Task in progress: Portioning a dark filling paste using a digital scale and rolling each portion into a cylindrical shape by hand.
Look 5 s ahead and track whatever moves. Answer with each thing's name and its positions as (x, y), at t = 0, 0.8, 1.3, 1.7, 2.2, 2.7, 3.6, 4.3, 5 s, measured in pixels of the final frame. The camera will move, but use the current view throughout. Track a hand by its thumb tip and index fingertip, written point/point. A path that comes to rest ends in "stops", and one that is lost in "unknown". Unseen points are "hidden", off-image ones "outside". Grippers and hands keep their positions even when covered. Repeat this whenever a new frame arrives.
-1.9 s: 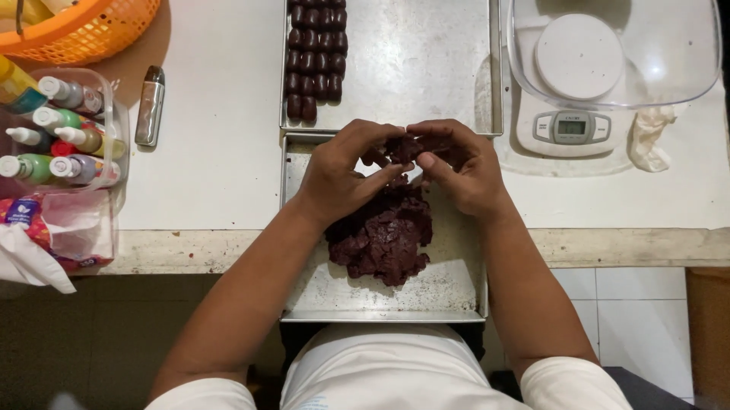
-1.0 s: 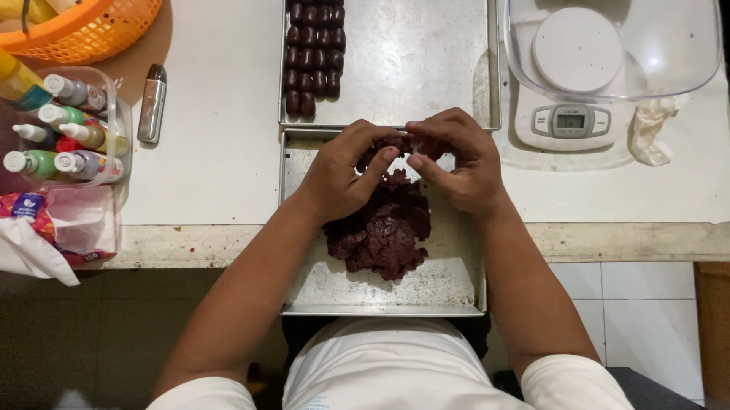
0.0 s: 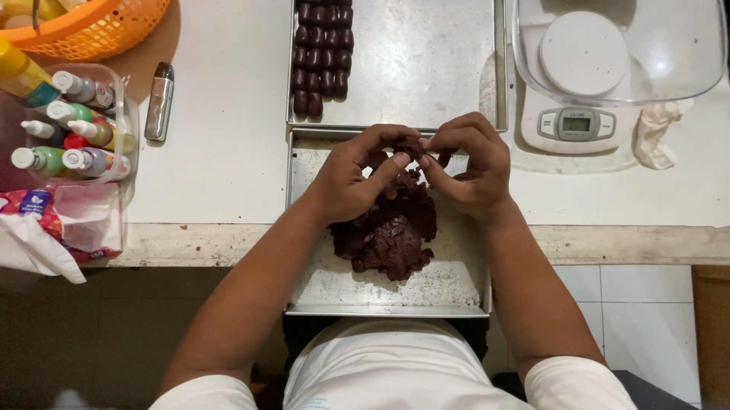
smooth dark paste portion: (408, 148) (397, 142) (401, 140) (401, 145) (413, 142) hidden hidden hidden (422, 83)
left hand: (404, 155)/(417, 134) (401, 143)/(408, 124) (408, 151)/(399, 125) (408, 160)/(406, 125) (401, 130)/(413, 115) (332, 88)/(391, 57) (314, 89)/(394, 54) (242, 101)/(288, 24) (270, 83)/(337, 17)
right hand: (420, 153)/(427, 141) (424, 147)/(428, 137) (410, 153)/(419, 135) (434, 152)/(430, 145) (404, 147)/(413, 123) (369, 174)/(351, 125) (375, 180)/(351, 137) (352, 213)/(316, 164) (414, 98)/(424, 76)

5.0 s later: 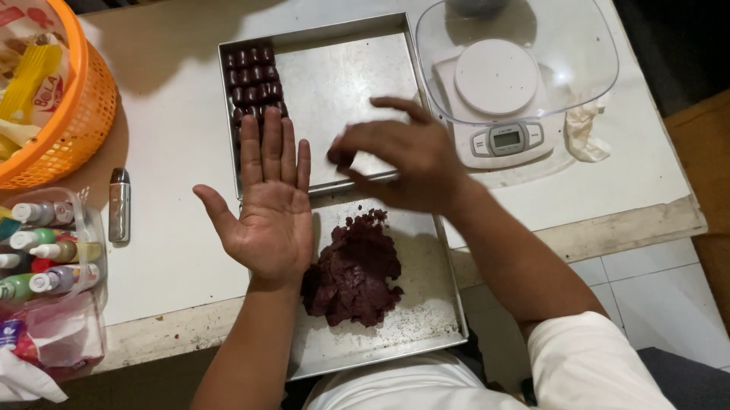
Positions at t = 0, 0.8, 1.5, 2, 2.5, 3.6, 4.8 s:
smooth dark paste portion: (340, 156) (493, 72) (495, 81) (493, 73) (499, 94) (487, 188) (513, 176)
left hand: (198, 192)/(251, 117) (220, 197)/(278, 132) (242, 201)/(296, 150) (256, 201)/(305, 159) (258, 201)/(309, 161) (271, 191)/(310, 161) (370, 208)/(370, 195)
right hand: (341, 165)/(341, 148) (492, 60)/(504, 65) (407, 175)/(399, 170) (491, 74)/(505, 54) (497, 106)/(494, 88) (479, 182)/(482, 149) (505, 167)/(508, 137)

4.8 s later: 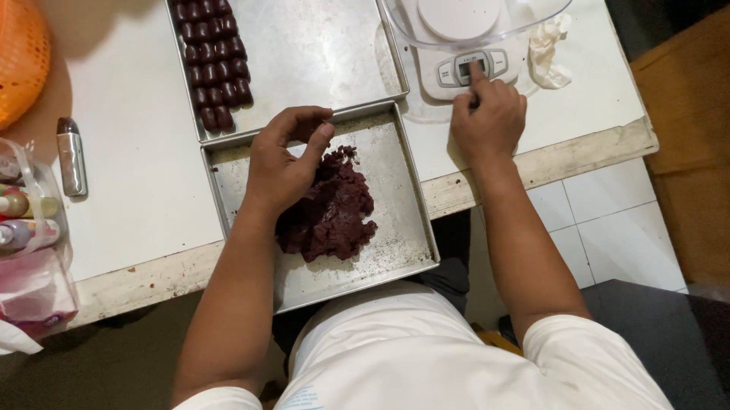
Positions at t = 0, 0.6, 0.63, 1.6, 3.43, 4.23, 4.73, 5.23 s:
smooth dark paste portion: (473, 102) (478, 105) (472, 106) (471, 98) (469, 8) (476, 5) (476, 5) (471, 14)
left hand: (329, 130)/(329, 118) (324, 126)/(323, 113) (324, 125)/(323, 113) (321, 128)/(320, 113) (327, 137)/(323, 121) (345, 148)/(345, 134) (342, 146)/(342, 133) (339, 147)/(339, 134)
right hand: (466, 94)/(468, 64) (473, 97)/(465, 72) (468, 98)/(460, 73) (472, 86)/(467, 58) outside/(472, 17) (358, 166)/(353, 150) (364, 161)/(354, 148) (464, 4)/outside

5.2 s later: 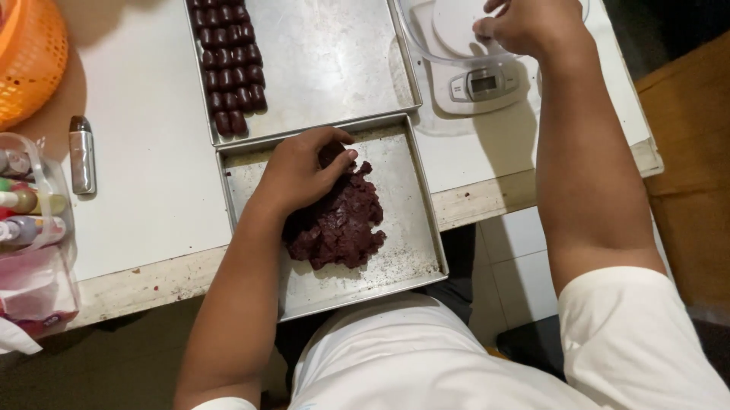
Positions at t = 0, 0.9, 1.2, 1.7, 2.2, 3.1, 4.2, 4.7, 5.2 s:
smooth dark paste portion: (484, 33) hidden hidden hidden hidden (266, 115) (293, 131) (273, 117) (248, 121)
left hand: (351, 156)/(351, 144) (177, 94)/(245, 30) (178, 100)/(243, 36) (171, 110)/(226, 46) (173, 106)/(240, 39) (174, 98)/(233, 31) (215, 80)/(288, 58) (66, 136)/(125, 93) (95, 135)/(160, 107)
right hand: (476, 23)/(490, 19) (290, 165)/(257, 130) (293, 170)/(257, 134) (286, 193)/(243, 150) (291, 207)/(246, 164) (290, 181)/(253, 131) (293, 152)/(281, 112) (274, 132)/(267, 100) (246, 133)/(249, 114)

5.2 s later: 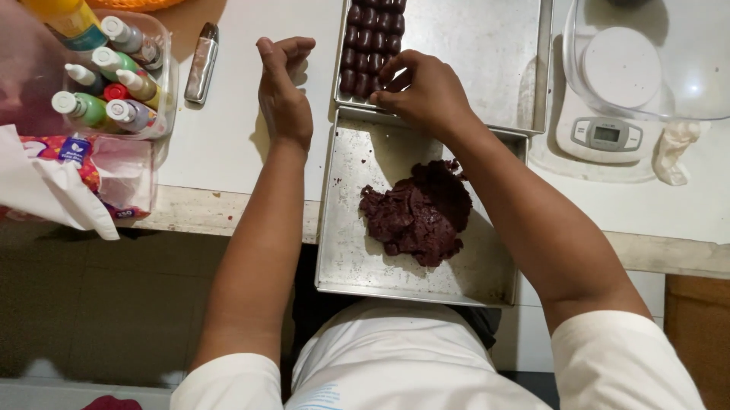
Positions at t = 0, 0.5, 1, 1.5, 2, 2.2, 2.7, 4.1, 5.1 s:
rough dark paste portion: hidden hidden hidden (470, 198) (499, 158) (505, 152) (483, 169) (520, 157) (498, 151)
left hand: (261, 50)/(313, 44) (259, 51)/(320, 47) (275, 60)/(328, 56) (281, 65)/(327, 59) (280, 65)/(327, 60) (278, 66)/(326, 60) (276, 65)/(326, 62) (284, 64)/(327, 59) (285, 61)/(328, 59)
right hand: (374, 99)/(383, 82) (400, 100)/(403, 98) (484, 218)/(449, 170) (473, 212)/(457, 186) (504, 163)/(492, 145) (491, 161)/(497, 143) (484, 179)/(479, 148) (516, 168)/(514, 149) (514, 149)/(500, 145)

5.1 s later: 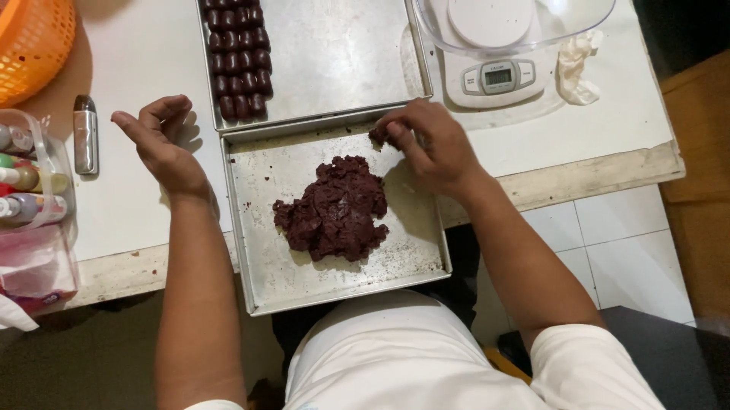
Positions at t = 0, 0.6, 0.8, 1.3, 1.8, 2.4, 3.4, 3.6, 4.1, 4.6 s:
rough dark paste portion: (384, 133) (375, 151) (373, 152) (382, 142) (381, 157) (380, 152) (506, 2) (496, 9) stops
right hand: (393, 128)/(385, 127) (354, 166)/(358, 144) (357, 162)/(358, 140) (368, 142)/(360, 130) (358, 164)/(362, 152) (362, 160)/(360, 143) (489, 1)/outside outside outside outside/(501, 6)

